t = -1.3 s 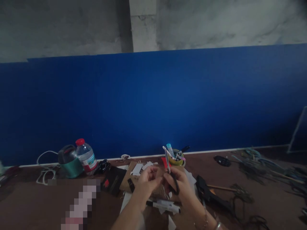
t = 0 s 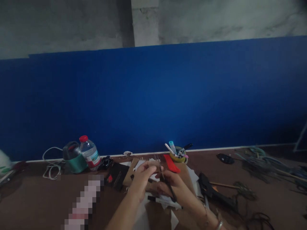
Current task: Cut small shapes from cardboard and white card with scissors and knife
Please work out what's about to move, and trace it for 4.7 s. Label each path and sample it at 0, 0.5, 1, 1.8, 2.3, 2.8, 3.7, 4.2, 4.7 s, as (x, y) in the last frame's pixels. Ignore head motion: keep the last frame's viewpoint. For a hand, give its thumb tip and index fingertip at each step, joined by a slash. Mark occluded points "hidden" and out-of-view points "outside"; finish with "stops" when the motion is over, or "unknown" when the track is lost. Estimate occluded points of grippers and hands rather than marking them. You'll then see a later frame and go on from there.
left hand: (157, 167)/(158, 166) (154, 165)/(152, 166) (157, 167)/(154, 169) (159, 168)/(157, 170) (158, 168)/(158, 167) (157, 165)/(158, 172) (155, 165)/(155, 174) (156, 166)/(156, 171) (159, 165)/(157, 173)
right hand: (156, 183)/(157, 180) (156, 185)/(157, 180) (159, 184)/(160, 180) (158, 185)/(162, 184) (160, 184)/(163, 185) (160, 186)/(161, 183) (160, 187)/(161, 186) (158, 188)/(162, 188) (158, 184)/(162, 184)

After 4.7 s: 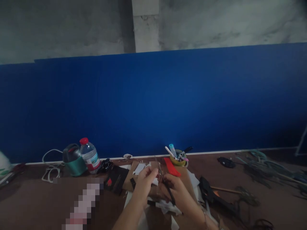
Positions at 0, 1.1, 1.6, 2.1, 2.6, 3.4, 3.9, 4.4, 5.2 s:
left hand: (158, 168)/(157, 176) (152, 166)/(152, 172) (156, 168)/(155, 174) (156, 168)/(156, 173) (158, 170)/(159, 172) (156, 168)/(155, 173) (155, 170)/(151, 174) (156, 168)/(155, 175) (154, 167)/(154, 174)

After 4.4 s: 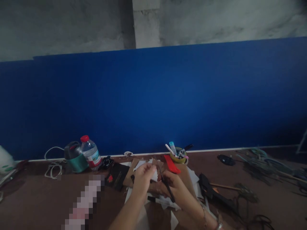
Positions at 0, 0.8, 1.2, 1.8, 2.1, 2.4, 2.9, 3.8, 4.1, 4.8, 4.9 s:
black-handled scissors: (164, 178) (164, 178) (163, 179) (163, 180) (162, 181) (161, 183) (163, 179) (164, 178) (168, 172) (166, 175) (163, 178)
small brown cardboard piece: (157, 166) (156, 165) (156, 167) (156, 169) (156, 169) (153, 170) (153, 167) (158, 167) (162, 175) (159, 167) (158, 166)
left hand: (156, 165)/(156, 172) (154, 164)/(155, 170) (154, 167)/(153, 171) (156, 168)/(155, 174) (155, 170)/(154, 174) (155, 172)/(152, 177) (152, 165)/(152, 171) (156, 168)/(156, 173) (162, 175)/(160, 176) (157, 166)/(156, 169) (155, 165)/(155, 169)
right hand: (157, 185)/(161, 185) (156, 185)/(160, 185) (157, 186)/(160, 187) (157, 187)/(160, 187) (157, 188)/(160, 190) (154, 191)/(161, 194) (155, 183)/(157, 182) (156, 182)/(161, 185) (161, 173)/(165, 177) (158, 179)/(162, 179) (156, 183)/(159, 181)

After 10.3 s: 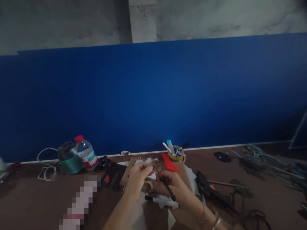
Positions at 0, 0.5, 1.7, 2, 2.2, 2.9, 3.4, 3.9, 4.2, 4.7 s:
black-handled scissors: (162, 178) (161, 178) (161, 178) (165, 170) (167, 169) (160, 177) stops
left hand: (153, 167)/(152, 169) (152, 166)/(152, 169) (153, 167)/(151, 171) (160, 175)/(159, 171) (160, 173)/(158, 165) (152, 167)/(151, 170) stops
right hand: (154, 187)/(158, 186) (154, 186)/(158, 186) (154, 186)/(158, 186) (157, 174)/(163, 178) (162, 171)/(164, 176) (153, 186)/(156, 185) (152, 185)/(157, 188) (151, 184)/(157, 189) (155, 188)/(158, 190) (152, 188)/(157, 189)

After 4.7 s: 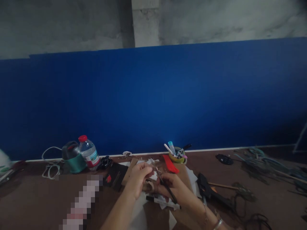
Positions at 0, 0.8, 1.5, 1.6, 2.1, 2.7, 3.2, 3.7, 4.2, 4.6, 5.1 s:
black-handled scissors: (162, 180) (162, 181) (160, 181) (158, 178) (156, 187) stops
small brown cardboard piece: (154, 169) (154, 169) (157, 171) (157, 170) (151, 163) (162, 170) (163, 170) (163, 171) (163, 172) stops
left hand: (153, 168)/(151, 171) (153, 168)/(150, 171) (157, 170)/(155, 174) (155, 168)/(155, 171) (149, 163)/(152, 163) (159, 170)/(163, 169) (163, 173)/(162, 175) (164, 175)/(162, 177) (164, 173)/(161, 178) (161, 175)/(159, 177) (157, 177)/(160, 179)
right hand: (154, 188)/(158, 189) (155, 188)/(158, 188) (158, 193)/(159, 183) (156, 189)/(159, 180) (159, 191)/(151, 182) (166, 174)/(164, 175) (170, 172)/(166, 173) (170, 172)/(166, 174) (169, 172)/(166, 175) (167, 174)/(163, 177) (166, 175)/(162, 179)

